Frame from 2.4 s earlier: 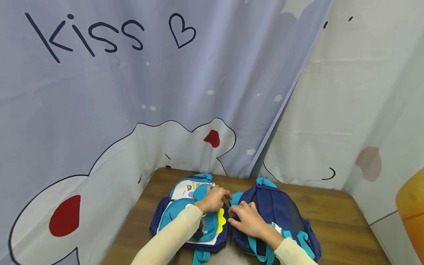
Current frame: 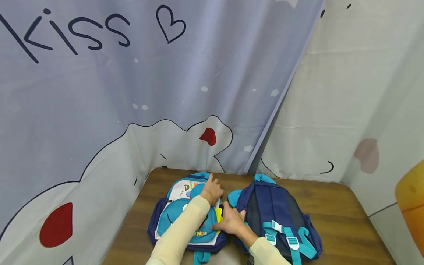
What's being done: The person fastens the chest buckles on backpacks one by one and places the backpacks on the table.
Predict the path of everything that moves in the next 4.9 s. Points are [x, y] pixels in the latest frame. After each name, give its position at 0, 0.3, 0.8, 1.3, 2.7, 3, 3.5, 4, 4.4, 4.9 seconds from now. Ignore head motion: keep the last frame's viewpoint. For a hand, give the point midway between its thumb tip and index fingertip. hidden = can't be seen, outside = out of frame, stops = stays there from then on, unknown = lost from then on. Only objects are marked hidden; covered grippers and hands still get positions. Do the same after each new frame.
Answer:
small navy and teal cartoon backpack: [187, 212] [188, 213] [188, 213] [189, 213] [195, 212] [196, 212] [198, 210] [198, 209] stops
left hand: [218, 195] [219, 196] [217, 197] [217, 195] [213, 184] [213, 182] [211, 177] [210, 174] [210, 173] [208, 169]
right hand: [214, 213] [214, 213] [213, 214] [214, 213] [215, 203] [215, 199] [212, 195] [209, 194] [204, 195] [201, 192]

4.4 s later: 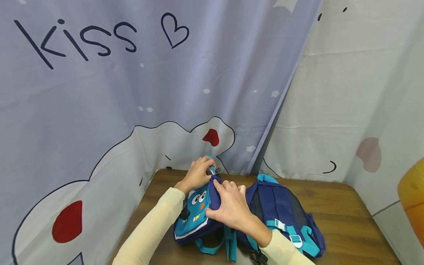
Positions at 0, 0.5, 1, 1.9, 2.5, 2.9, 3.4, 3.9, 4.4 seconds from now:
small navy and teal cartoon backpack: [202, 207] [204, 206] [207, 206] [207, 203] [200, 201] [194, 201] [191, 202] [196, 202] [199, 205]
left hand: [214, 172] [211, 168] [208, 168] [199, 167] [193, 167] [180, 162] [181, 164] [182, 177] [181, 185]
right hand: [207, 193] [204, 190] [200, 191] [183, 203] [175, 202] [171, 204] [165, 210] [168, 217] [171, 219]

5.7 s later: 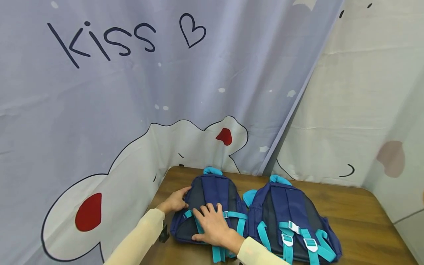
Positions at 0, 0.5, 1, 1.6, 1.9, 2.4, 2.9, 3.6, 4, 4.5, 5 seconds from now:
left hand: [188, 196] [197, 195] [207, 201] [217, 206] [223, 210] [226, 216] [224, 215] [214, 208] [208, 209] [206, 208] [202, 209]
right hand: [190, 221] [199, 215] [211, 212] [222, 211] [226, 211] [228, 211] [230, 212] [224, 210] [217, 213] [212, 216] [211, 219]

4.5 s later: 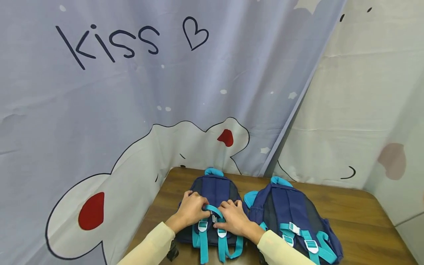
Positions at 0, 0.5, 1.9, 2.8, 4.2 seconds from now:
right hand: [213, 216] [212, 219] [210, 207] stops

